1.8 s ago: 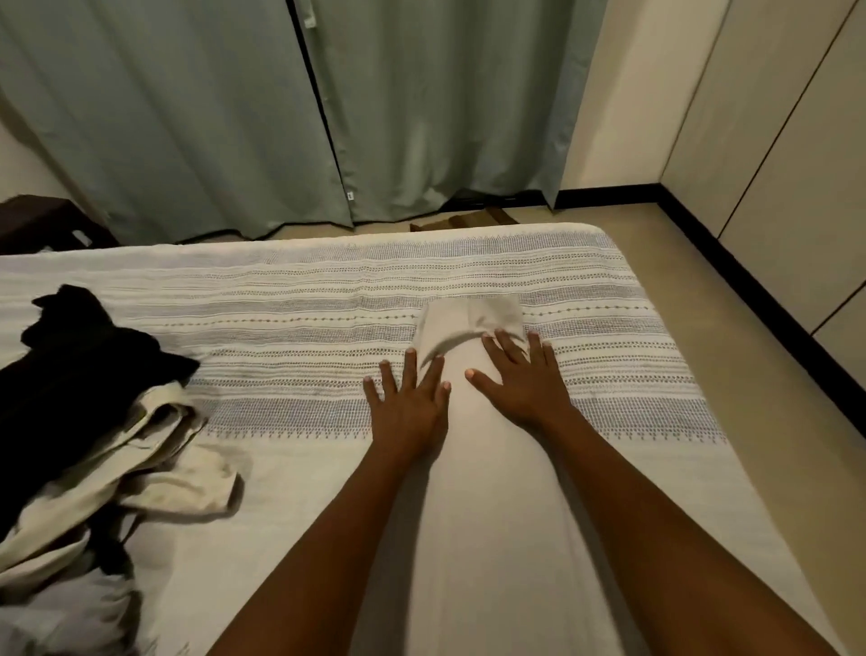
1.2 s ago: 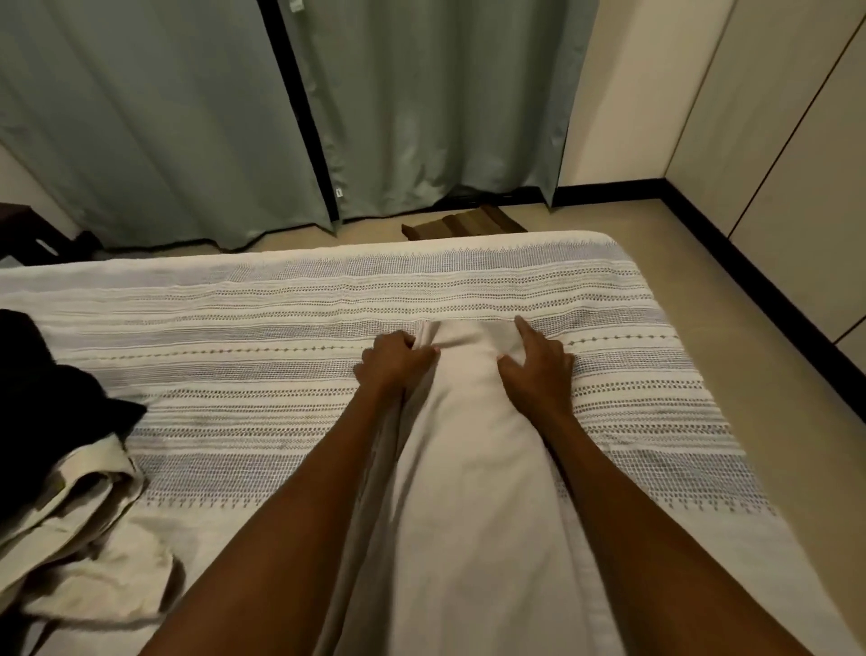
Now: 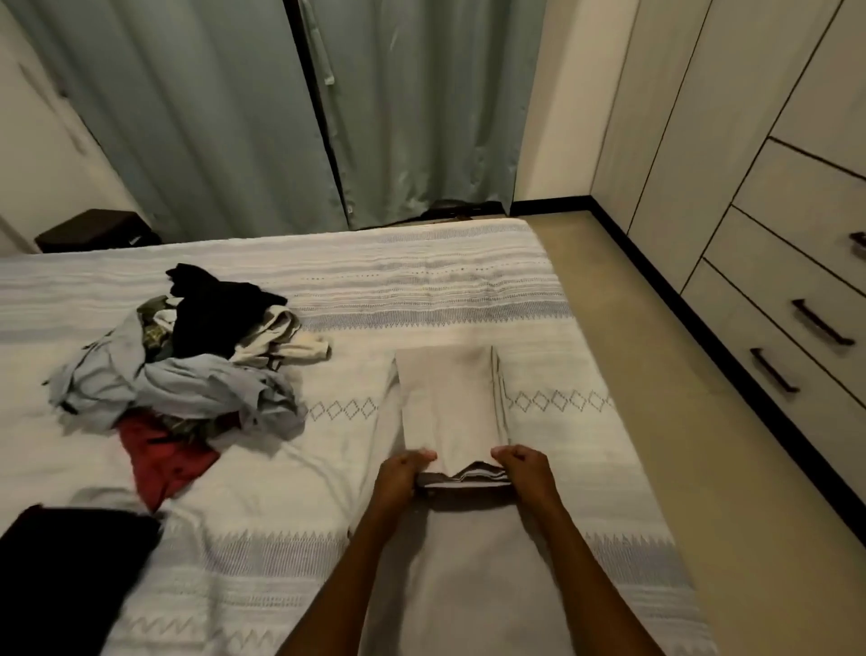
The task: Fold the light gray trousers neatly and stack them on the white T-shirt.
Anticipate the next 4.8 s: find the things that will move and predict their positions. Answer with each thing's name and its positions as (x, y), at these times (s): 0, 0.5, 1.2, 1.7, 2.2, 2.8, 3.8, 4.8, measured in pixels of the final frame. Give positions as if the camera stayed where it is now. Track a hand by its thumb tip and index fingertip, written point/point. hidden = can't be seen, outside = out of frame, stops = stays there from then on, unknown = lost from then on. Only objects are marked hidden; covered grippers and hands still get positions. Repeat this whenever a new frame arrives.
light gray trousers: (457, 500) (471, 586) (461, 610) (470, 617) (467, 614) (453, 567) (452, 440) (481, 604)
left hand: (424, 462)/(434, 462) (424, 571)/(439, 556) (373, 596)/(352, 585) (413, 582)/(415, 562) (399, 564)/(409, 537) (342, 558)/(398, 536) (397, 501)/(386, 526) outside
right hand: (495, 456)/(490, 454) (513, 558)/(501, 546) outside/(552, 628) outside outside outside/(531, 620) (494, 409)/(517, 404) outside/(592, 640)

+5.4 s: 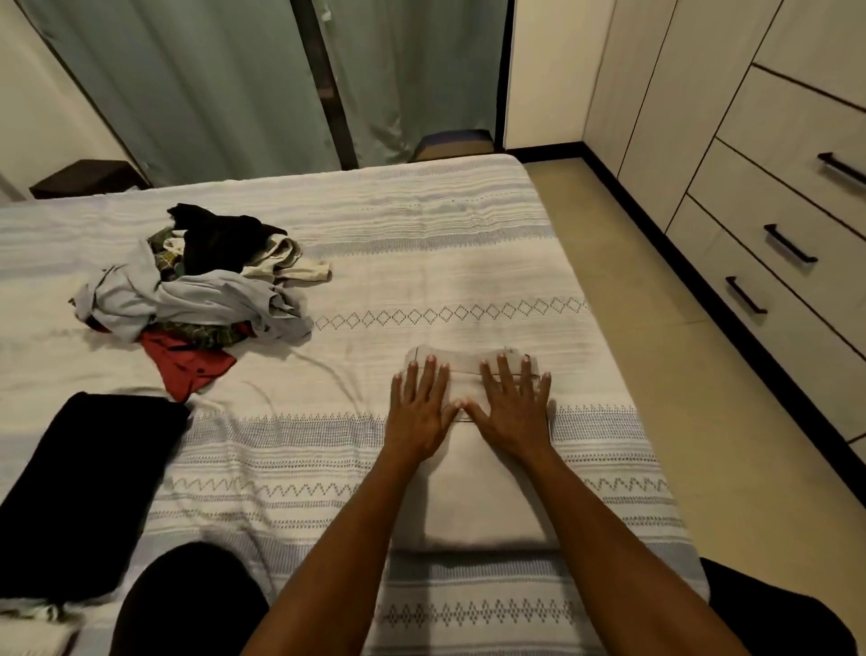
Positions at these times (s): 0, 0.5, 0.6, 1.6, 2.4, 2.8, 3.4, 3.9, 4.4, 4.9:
light gray trousers: (471, 449) (471, 449) (471, 449) (471, 449) (469, 382) (463, 391) (463, 391) (468, 383) (409, 403) (235, 458)
left hand: (456, 404)/(440, 367) (439, 400)/(424, 370) (440, 405)/(429, 377) (409, 566)/(392, 471) (420, 344)/(409, 332) (454, 380)/(447, 351) (440, 429)/(427, 377) (420, 427)/(418, 401) (334, 386)/(349, 382) (155, 480)/(159, 477)
right hand: (468, 402)/(488, 362) (475, 391)/(485, 360) (463, 406)/(470, 375) (551, 553)/(543, 475) (531, 376)/(540, 369) (466, 385)/(480, 354) (482, 429)/(497, 373) (517, 427)/(511, 386) (472, 358)/(483, 341) (289, 421)/(296, 420)

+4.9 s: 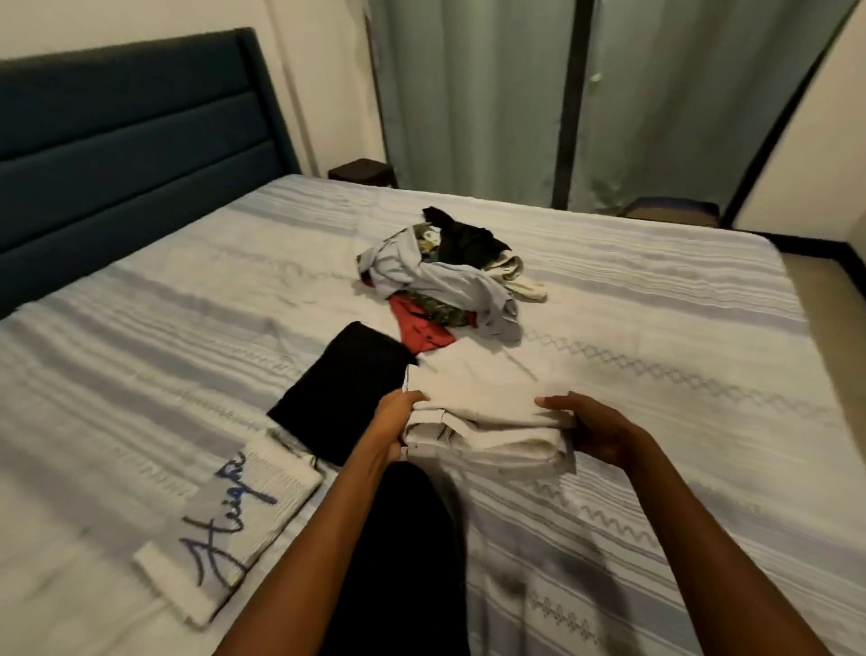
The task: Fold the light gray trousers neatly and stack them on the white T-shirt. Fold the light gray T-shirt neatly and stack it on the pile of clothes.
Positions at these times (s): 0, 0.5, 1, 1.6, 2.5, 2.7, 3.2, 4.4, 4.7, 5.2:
light gray trousers: (487, 413) (378, 372) (333, 366) (348, 373) stops
light gray T-shirt with black stripe: (436, 281) (436, 281) (436, 281) (436, 281) (428, 273) (449, 279) (537, 409) (709, 409) (675, 419) (657, 426)
left hand: (431, 402)/(431, 402) (339, 392)/(324, 384) (316, 393)/(293, 368) (349, 390)/(329, 373) (413, 322)/(408, 315) (427, 320)/(429, 308) (553, 425)/(550, 430) (701, 317)/(706, 312) (747, 441)/(744, 439) (679, 358)/(690, 370)
right hand: (536, 403)/(531, 405) (425, 346)/(425, 326) (358, 336)/(359, 321) (366, 365)/(368, 344) (483, 279)/(480, 275) (492, 304)/(486, 302) (648, 412)/(639, 418) outside (810, 339)/(795, 328) (729, 463)/(736, 470)

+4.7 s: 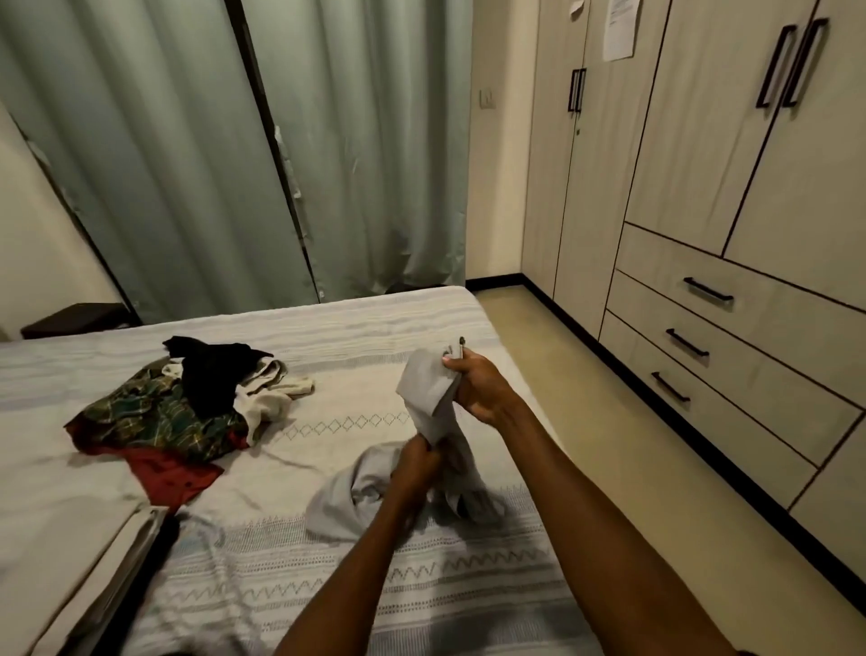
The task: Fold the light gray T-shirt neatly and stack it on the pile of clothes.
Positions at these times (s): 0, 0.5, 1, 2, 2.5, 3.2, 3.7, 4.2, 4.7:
light gray T-shirt with black stripe: (413, 453) (410, 464) (403, 480) (381, 337) (370, 286) (383, 374) (373, 248) (376, 221) (403, 449)
left hand: (449, 447)/(451, 447) (387, 406)/(401, 411) (397, 431)/(392, 407) (258, 167)/(229, 178) (199, 83)/(184, 112) (206, 257)/(205, 272) (224, 105)/(223, 127) (244, 160)/(241, 172) (291, 535)/(287, 545)
right hand: (444, 362)/(435, 357) (453, 469)/(457, 472) (420, 405)/(425, 405) (443, 143)/(463, 165) (491, 74)/(477, 83) (476, 213)/(499, 223) (442, 67)/(441, 80) (479, 120)/(473, 128) (532, 484)/(529, 483)

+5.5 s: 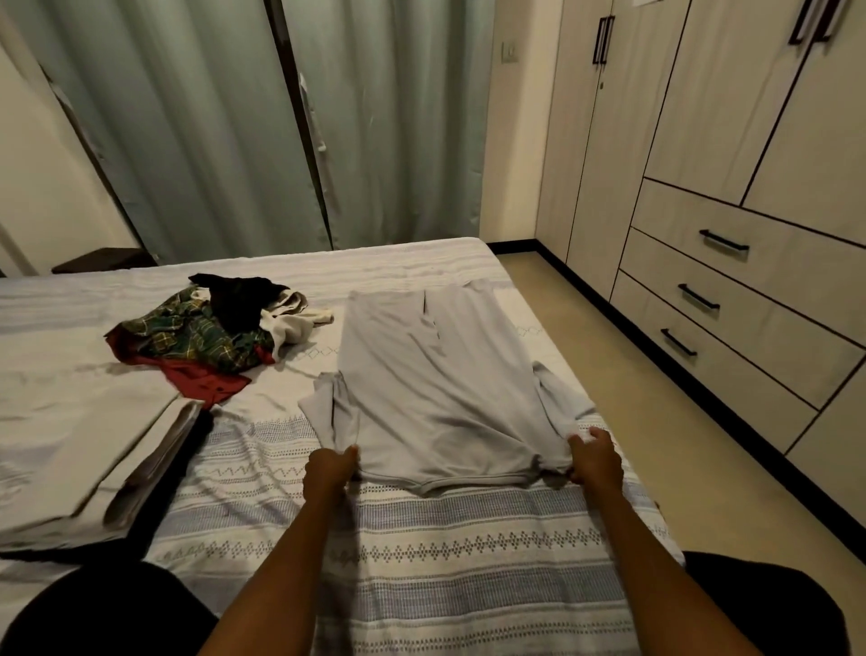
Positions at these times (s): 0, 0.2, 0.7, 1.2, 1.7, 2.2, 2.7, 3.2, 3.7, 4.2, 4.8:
light gray T-shirt with black stripe: (440, 392) (438, 391) (431, 411) (427, 423) (430, 410) (428, 409) (438, 399) (430, 407) (430, 407) (430, 407) (441, 413)
left hand: (357, 449)/(341, 470) (341, 454)/(329, 463) (276, 515)/(262, 515) (286, 501)/(269, 489) (440, 442)/(447, 437) (559, 405)/(567, 389) (580, 384)/(588, 373) (560, 424)/(555, 401) (470, 450)/(449, 429) (290, 441)/(288, 430) (260, 435)/(248, 444)
right hand: (569, 436)/(584, 435) (557, 435)/(568, 442) (582, 465)/(576, 472) (560, 454)/(574, 457) (574, 424)/(568, 409) (631, 462)/(618, 440) (646, 461)/(636, 438) (592, 456)/(627, 449) (540, 461)/(587, 452) (331, 456)/(335, 450) (316, 425)/(309, 424)

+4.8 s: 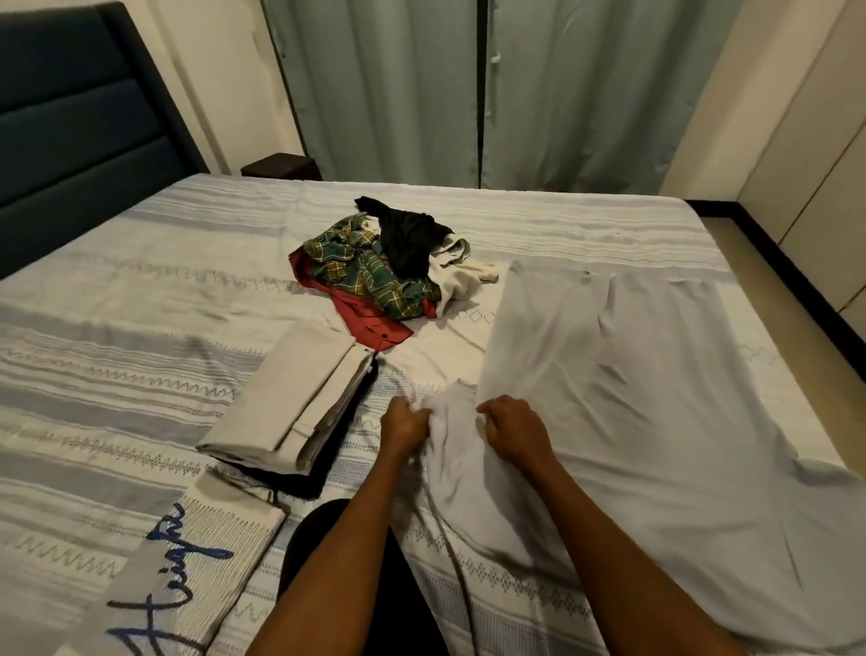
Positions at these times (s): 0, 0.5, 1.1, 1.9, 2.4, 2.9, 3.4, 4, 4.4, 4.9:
light gray T-shirt with black stripe: (629, 440) (614, 428) (604, 435) (604, 435) (604, 435) (604, 435) (585, 379) (586, 367) (619, 371) (624, 374)
left hand: (428, 409)/(414, 412) (379, 427)/(371, 427) (470, 460)/(439, 419) (530, 394)/(507, 389) (565, 311)/(544, 297) (564, 277)/(547, 266) (514, 271)/(510, 263) (505, 253)/(497, 247) (502, 298)/(494, 305) (506, 340)/(492, 339)
right hand: (488, 417)/(478, 410) (439, 382)/(443, 380) (478, 437)/(497, 424) (650, 394)/(670, 387) (650, 323)/(663, 313) (671, 294)/(687, 283) (664, 291)/(672, 279) (674, 286)/(685, 277) (514, 272)/(516, 274) (512, 267)/(517, 279)

